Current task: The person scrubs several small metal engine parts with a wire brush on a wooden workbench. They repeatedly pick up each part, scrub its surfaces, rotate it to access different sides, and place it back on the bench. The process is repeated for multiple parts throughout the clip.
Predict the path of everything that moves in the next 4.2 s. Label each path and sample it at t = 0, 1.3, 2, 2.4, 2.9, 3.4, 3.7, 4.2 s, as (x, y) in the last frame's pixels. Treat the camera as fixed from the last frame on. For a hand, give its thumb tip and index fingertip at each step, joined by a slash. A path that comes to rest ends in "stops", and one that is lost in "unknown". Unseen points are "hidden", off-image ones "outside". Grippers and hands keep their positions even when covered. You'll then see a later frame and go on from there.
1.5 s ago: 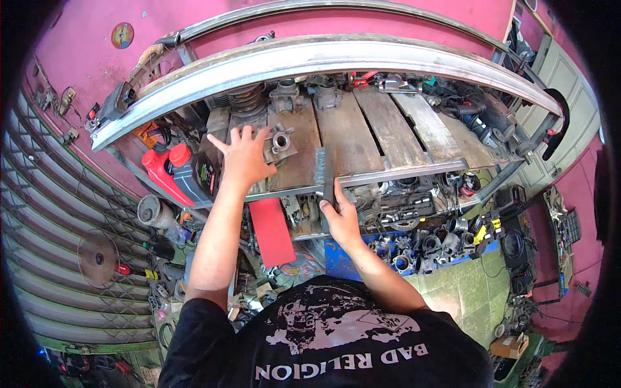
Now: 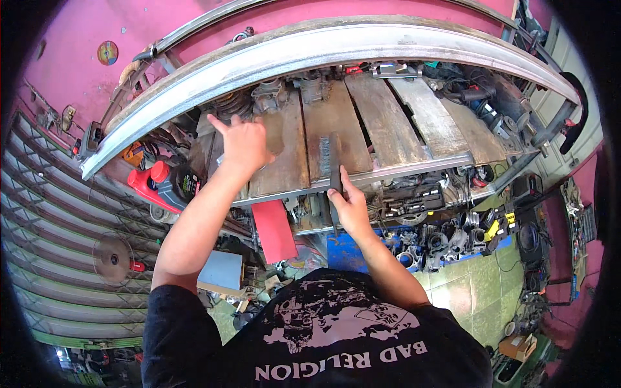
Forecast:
wire brush: (331, 167) (271, 159) (293, 146) (278, 159) (277, 158) (256, 151) (269, 184) (254, 180)
silver cylinder head with square face: (257, 147) (250, 165) (251, 160) (251, 164) (251, 161) (246, 164) (249, 163) (248, 155)
left hand: (267, 158)/(254, 130) (247, 193)/(230, 163) (248, 185)/(229, 156) (248, 191)/(231, 160) (248, 187)/(229, 158) (250, 187)/(230, 158) (251, 189)/(232, 161) (249, 181)/(229, 156)
right hand: (328, 191)/(342, 165) (313, 160)/(297, 140) (328, 158)/(317, 137) (318, 163)/(302, 144) (320, 165)/(302, 143) (281, 185)/(283, 158) (289, 226)/(294, 199) (275, 221)/(279, 196)

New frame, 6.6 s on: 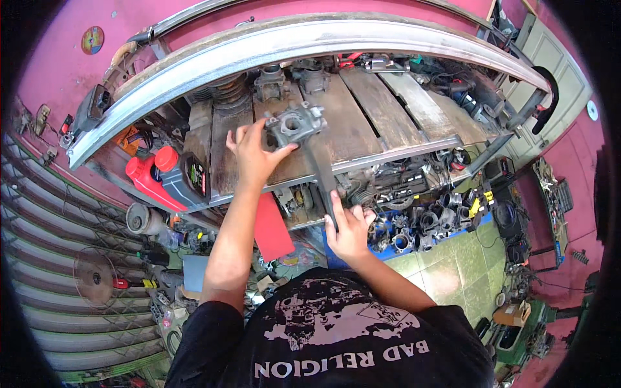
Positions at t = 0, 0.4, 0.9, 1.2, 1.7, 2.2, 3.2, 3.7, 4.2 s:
wire brush: (321, 170) (329, 175) (295, 142) (288, 144) (305, 167) (338, 170) (344, 118) (308, 116) (302, 105)
silver cylinder head with square face: (296, 125) (297, 126) (294, 132) (295, 134) (292, 139) (299, 132) (298, 123) (276, 128) (277, 128)
left hand: (297, 150)/(272, 121) (292, 150)/(266, 119) (289, 158)/(266, 128) (285, 158)/(263, 128) (285, 166)/(268, 136) (299, 157)/(276, 131) (297, 142)/(268, 119) (261, 114)/(248, 119) (263, 116)/(251, 119)
right hand: (327, 216)/(333, 189) (335, 217)/(340, 190) (310, 195)/(309, 161) (301, 191)/(299, 158) (330, 212)/(322, 184) (349, 213)/(353, 190) (353, 163)/(356, 135) (315, 165)/(316, 136) (307, 153)/(310, 124)

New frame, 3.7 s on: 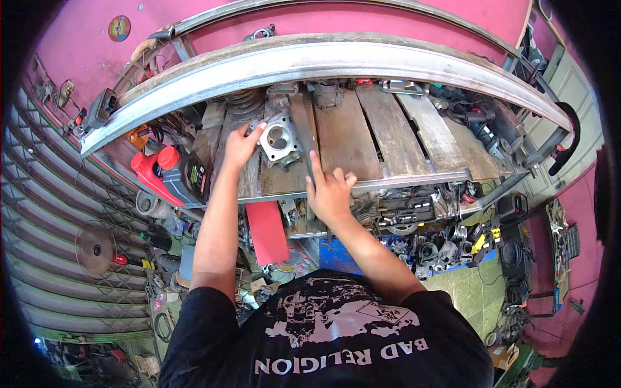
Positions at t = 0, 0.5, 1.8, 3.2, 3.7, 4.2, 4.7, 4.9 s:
wire brush: (306, 134) (301, 122) (312, 157) hidden (334, 161) stops
silver cylinder head with square face: (279, 140) (279, 140) (284, 140) (268, 147) (240, 167) (233, 169) (234, 161) (239, 155)
left hand: (265, 125)/(254, 128) (265, 127)/(256, 128) (263, 124)/(256, 127) (275, 167)/(252, 142) (237, 187)/(235, 167) (235, 196)/(228, 175) (245, 188)/(228, 164) (247, 182)/(230, 156)
right hand: (310, 182)/(314, 154) (305, 169)/(310, 141) (315, 194)/(323, 164) (296, 138)/(264, 128) (270, 168)/(256, 162) (262, 178)/(249, 171) (255, 169)/(249, 159) (258, 156)/(252, 149)

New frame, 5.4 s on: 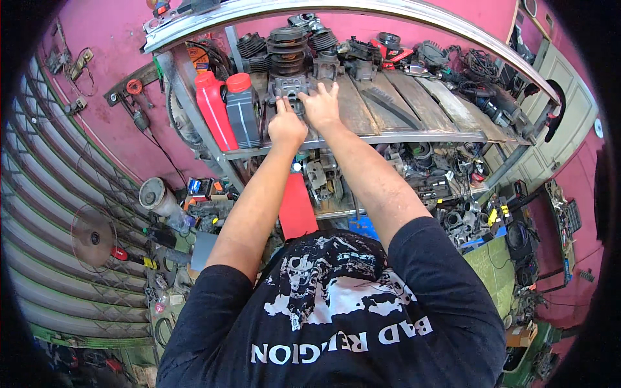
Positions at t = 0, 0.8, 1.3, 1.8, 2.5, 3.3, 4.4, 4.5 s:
dark round-bore cylinder block: hidden hidden hidden (453, 221) (453, 221) (452, 222) (378, 249) (373, 245)
left hand: (300, 123)/(281, 96) (297, 108)/(279, 87) (295, 107)/(279, 85) (311, 200)/(315, 185) (351, 268)/(351, 264) (445, 243)/(445, 225) (371, 272)/(371, 257) (367, 266)/(367, 252)
right hand: (306, 102)/(300, 96) (307, 103)/(297, 83) (307, 109)/(297, 82) (346, 191)/(345, 178) (407, 284)/(413, 278) (450, 239)/(451, 220) (383, 265)/(384, 250) (378, 260)/(378, 245)

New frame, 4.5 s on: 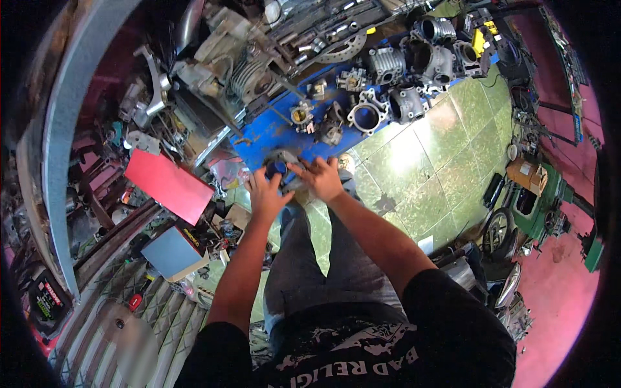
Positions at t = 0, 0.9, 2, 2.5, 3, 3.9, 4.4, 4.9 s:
wire brush: hidden hidden hidden hidden hidden (74, 43) (81, 14) hidden
grey cylinder head with domed cover: (435, 63) (435, 63) (428, 86) (332, 223) (49, 305) (21, 219) (24, 207) (26, 211)
left hand: (291, 193)/(281, 175) (375, 136)/(361, 106) (406, 109)/(404, 93) (326, 242)/(306, 230) (88, 304)/(53, 301) (49, 220)/(36, 231) (52, 218)/(32, 227) (51, 213)/(34, 218)
right hand: (303, 178)/(289, 164) (399, 116)/(426, 97) (422, 120)/(447, 88) (343, 242)/(346, 190) unknown

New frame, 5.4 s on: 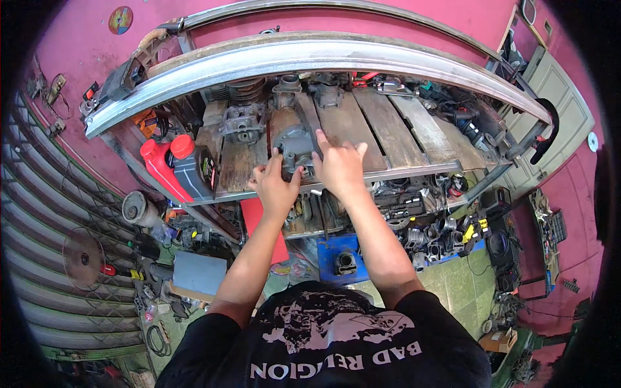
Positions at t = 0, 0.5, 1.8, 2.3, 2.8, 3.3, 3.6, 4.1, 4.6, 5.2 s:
wire brush: (310, 121) (296, 121) (334, 164) (330, 154) (299, 120) (300, 127) (311, 165) (332, 164) (327, 155) (330, 154)
left hand: (301, 171)/(279, 153) (300, 172)/(281, 154) (296, 172)/(274, 157) (296, 172)/(275, 154) (297, 172)/(277, 155) (297, 174)/(278, 155) (291, 177)/(275, 156) (310, 170)/(300, 156) (309, 149)/(299, 131) (306, 150)/(295, 131)
right hand: (317, 157)/(322, 136) (303, 161)/(306, 138) (338, 191)/(342, 172) (333, 184)/(340, 160) (306, 163)/(306, 137) (308, 166)/(309, 139) (318, 213)/(321, 184) (323, 193)/(337, 175) (323, 171)/(334, 159) (328, 172)/(335, 155)

